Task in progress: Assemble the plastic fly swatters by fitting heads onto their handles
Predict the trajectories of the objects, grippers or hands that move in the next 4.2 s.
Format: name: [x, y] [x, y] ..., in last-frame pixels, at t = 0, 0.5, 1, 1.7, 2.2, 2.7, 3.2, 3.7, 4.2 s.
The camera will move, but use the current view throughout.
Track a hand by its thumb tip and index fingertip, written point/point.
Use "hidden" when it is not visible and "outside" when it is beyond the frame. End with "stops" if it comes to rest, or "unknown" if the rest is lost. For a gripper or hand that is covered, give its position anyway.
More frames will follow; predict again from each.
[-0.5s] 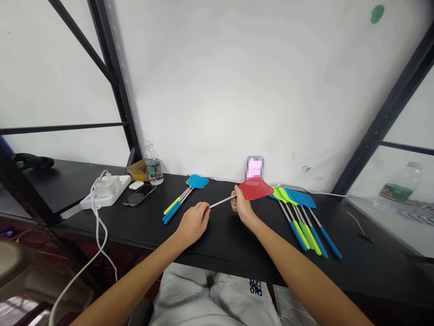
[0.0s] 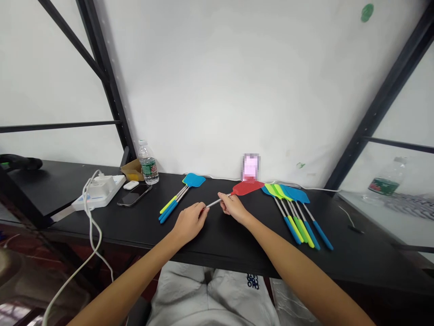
red fly swatter head: [247, 187] [248, 186] [248, 186] [247, 184] [268, 174] [252, 175] [239, 183] [242, 183] hidden
metal swatter rod: [217, 202] [217, 201] [216, 202] [216, 201] [232, 191] [223, 201] [217, 208] [223, 202] [210, 221]
red handle grip: hidden hidden hidden [205, 209] [201, 207] [187, 212] stops
left hand: [207, 209]/[205, 214] [208, 209]/[202, 217] [207, 209]/[204, 215] [209, 209]/[203, 217] [203, 210]/[202, 209] [212, 215]/[211, 211] [213, 218]/[206, 225] [224, 207]/[218, 214] [231, 199]/[227, 206]
right hand: [218, 193]/[225, 207] [219, 193]/[225, 206] [219, 193]/[224, 206] [221, 192]/[224, 202] [241, 180]/[245, 186] [229, 185]/[234, 196] [222, 189]/[225, 199] [228, 187]/[234, 193] unknown

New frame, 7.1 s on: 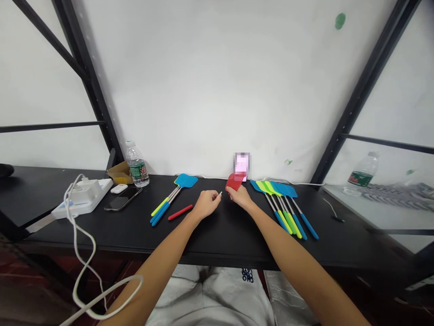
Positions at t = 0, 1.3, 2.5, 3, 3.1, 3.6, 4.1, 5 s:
red fly swatter head: [235, 181] [225, 187] [225, 188] [224, 186] [224, 186] [228, 182] [229, 182] [232, 183]
right hand: [228, 188]/[230, 193] [229, 189]/[230, 191] [225, 199]/[225, 202] [225, 197]/[224, 202] [225, 196]/[223, 200] [226, 190]/[226, 195] [226, 190]/[227, 195] [228, 190]/[230, 195]

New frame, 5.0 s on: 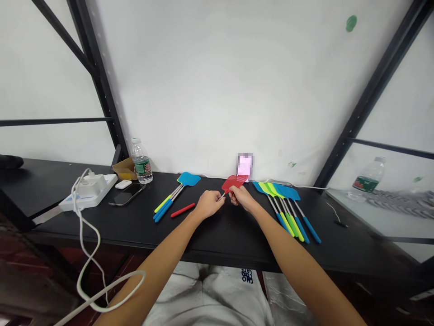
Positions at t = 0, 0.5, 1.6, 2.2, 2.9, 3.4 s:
red fly swatter head: [234, 183] [234, 183] [233, 183] [233, 183] [235, 183] [258, 175]
metal swatter rod: [222, 196] [223, 196] [222, 195] [213, 208] [202, 224] [226, 192]
left hand: [225, 198]/[220, 205] [225, 198]/[220, 205] [223, 195]/[220, 204] [224, 196]/[220, 204] [225, 196]/[223, 204] [205, 190]/[204, 193]
right hand: [230, 189]/[232, 195] [229, 190]/[231, 195] [227, 189]/[230, 195] [228, 192]/[231, 195] [221, 191]/[228, 197] [239, 179]/[245, 185]

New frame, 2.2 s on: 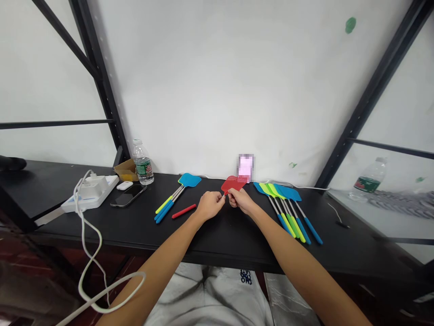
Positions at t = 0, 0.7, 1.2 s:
red fly swatter head: [234, 184] [236, 184] [259, 175]
metal swatter rod: [214, 209] [203, 225] [227, 193]
left hand: [225, 197]/[221, 205] [226, 197]/[224, 205] [206, 191]/[205, 194]
right hand: [229, 192]/[232, 196] [222, 192]/[229, 198] [240, 180]/[246, 186]

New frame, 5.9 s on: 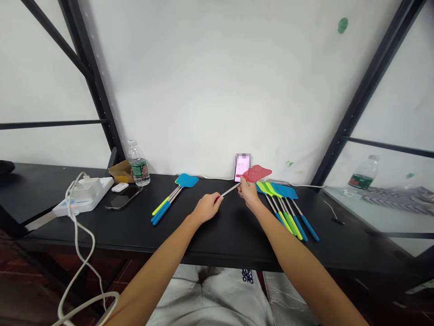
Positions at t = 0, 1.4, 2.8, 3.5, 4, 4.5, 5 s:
red fly swatter head: hidden [274, 173] [259, 177] [253, 173] [256, 171] [252, 172] [253, 163]
left hand: [222, 198]/[219, 204] [215, 196]/[213, 201] [217, 197]/[217, 202] [218, 196]/[218, 201] [220, 196]/[218, 202] [220, 197]/[219, 202] [215, 188]/[217, 197]

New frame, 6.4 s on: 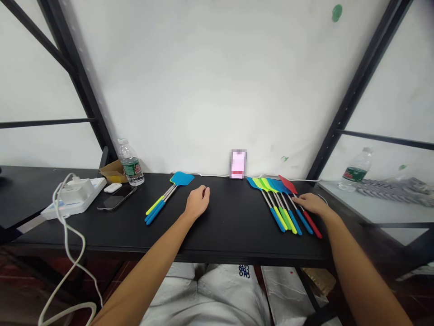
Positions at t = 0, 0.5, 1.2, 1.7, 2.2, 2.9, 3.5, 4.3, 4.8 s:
blue fly swatter: [169, 195] [169, 195] [172, 194] [175, 196] [178, 196] [180, 186] [207, 190] [216, 191] [217, 189]
blue fly swatter: [166, 196] [166, 196] [166, 196] [173, 198] [178, 198] stops
left hand: [209, 188]/[207, 197] [195, 189]/[194, 188] [186, 194]/[180, 193] [185, 195]/[183, 192] [184, 195]/[181, 192] [182, 189]/[182, 187] [211, 190]/[209, 193] [221, 190]/[216, 194] [223, 186]/[217, 197]
right hand: [291, 198]/[301, 207] [291, 196]/[299, 206] [294, 195]/[299, 202] [295, 195]/[299, 201] [294, 196]/[299, 202] [301, 189]/[302, 195] [227, 203]/[232, 211] [223, 179]/[224, 192] [223, 178]/[226, 190]

